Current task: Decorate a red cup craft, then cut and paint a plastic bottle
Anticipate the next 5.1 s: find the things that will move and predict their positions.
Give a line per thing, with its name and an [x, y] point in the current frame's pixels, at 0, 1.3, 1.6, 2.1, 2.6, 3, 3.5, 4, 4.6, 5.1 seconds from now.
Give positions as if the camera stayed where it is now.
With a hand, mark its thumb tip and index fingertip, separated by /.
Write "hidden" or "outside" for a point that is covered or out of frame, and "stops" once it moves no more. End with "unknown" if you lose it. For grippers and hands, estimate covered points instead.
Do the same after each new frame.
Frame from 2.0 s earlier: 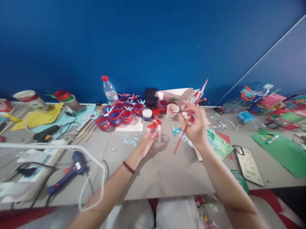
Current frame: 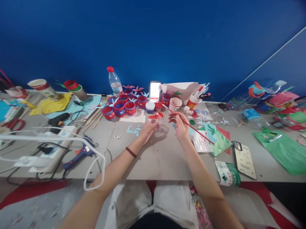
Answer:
long red paintbrush: [189, 126] [189, 123] [191, 123] [192, 124] [196, 125] [209, 114] [175, 96] [173, 98] [171, 99] [172, 96]
right hand: [178, 116]/[173, 113] [176, 120]/[174, 121] [177, 120]/[176, 120] [176, 121]/[175, 121] [179, 120]/[179, 121] [184, 107]/[182, 108] [168, 97]/[168, 99] [166, 99]/[166, 101] [165, 100]/[166, 103] [165, 98]/[166, 100]

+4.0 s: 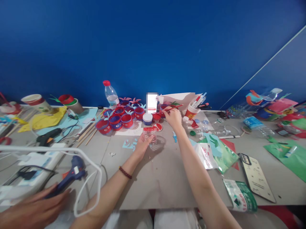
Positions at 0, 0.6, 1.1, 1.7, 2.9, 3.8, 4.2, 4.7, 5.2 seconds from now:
long red paintbrush: [171, 108] [169, 109] [170, 107] [168, 108] [177, 104] [188, 134] [188, 136] [189, 136] [192, 136]
right hand: [164, 110]/[164, 112] [163, 111]/[164, 114] [163, 109]/[164, 111] [163, 111]/[164, 114] [166, 108]/[166, 110] [183, 130]/[182, 131] [180, 133]/[179, 134] [180, 133]/[179, 134] [184, 133]/[183, 134]

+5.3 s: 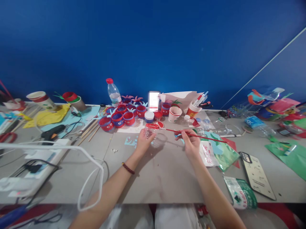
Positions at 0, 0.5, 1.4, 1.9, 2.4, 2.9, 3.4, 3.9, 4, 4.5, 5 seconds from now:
long red paintbrush: [191, 135] [188, 137] [188, 137] [189, 139] [192, 142] [188, 146] [189, 146] [193, 139] stops
right hand: [183, 132]/[182, 132] [178, 134]/[176, 134] [177, 134]/[176, 134] [176, 135]/[174, 135] [179, 136]/[176, 136] [174, 140]/[170, 139] [176, 139]/[172, 139] [181, 135]/[179, 134] [179, 135]/[178, 134] [179, 135]/[177, 135] [182, 133]/[180, 134]

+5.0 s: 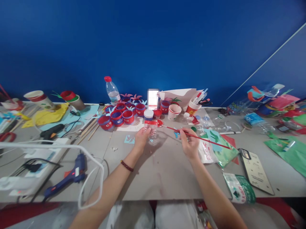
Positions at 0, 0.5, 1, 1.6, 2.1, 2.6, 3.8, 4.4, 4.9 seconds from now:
long red paintbrush: [193, 135] [193, 135] [189, 137] [192, 138] [191, 146] [190, 151] [192, 149] [195, 147] [192, 154]
left hand: [151, 128]/[151, 129] [155, 130]/[150, 128] [156, 131]/[150, 130] [152, 129]/[149, 128] [156, 132]/[148, 129] [156, 133]/[147, 129] [155, 131]/[151, 130] [154, 130]/[150, 128] [157, 133]/[149, 130]
right hand: [181, 131]/[179, 131] [182, 130]/[180, 131] [177, 133]/[175, 133] [179, 133]/[177, 132] [175, 138]/[172, 137] [174, 140]/[170, 139] [176, 140]/[173, 139] [179, 138]/[176, 137] [176, 141]/[172, 140]

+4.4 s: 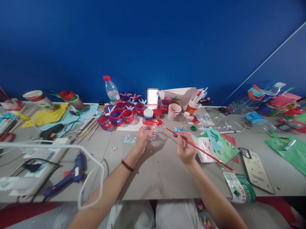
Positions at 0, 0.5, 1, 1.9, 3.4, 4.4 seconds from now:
long red paintbrush: [195, 146] [192, 153] [191, 156] [194, 148] [197, 145] [189, 150]
right hand: [179, 137]/[176, 136] [175, 140]/[171, 139] [174, 144]/[169, 142] [178, 138]/[175, 138] [182, 137]/[180, 136] [173, 141]/[170, 139]

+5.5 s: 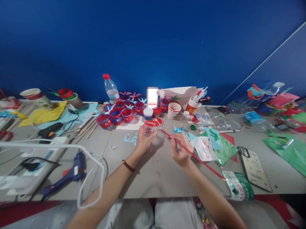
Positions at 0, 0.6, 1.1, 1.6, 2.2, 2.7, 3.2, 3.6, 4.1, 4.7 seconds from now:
left hand: [156, 131]/[150, 128] [156, 133]/[148, 127] [156, 132]/[148, 126] [153, 129]/[147, 126] [156, 132]/[149, 128] [156, 134]/[149, 129] [156, 131]/[149, 128] [152, 128]/[147, 125] [151, 127]/[152, 127] [157, 131]/[151, 127]

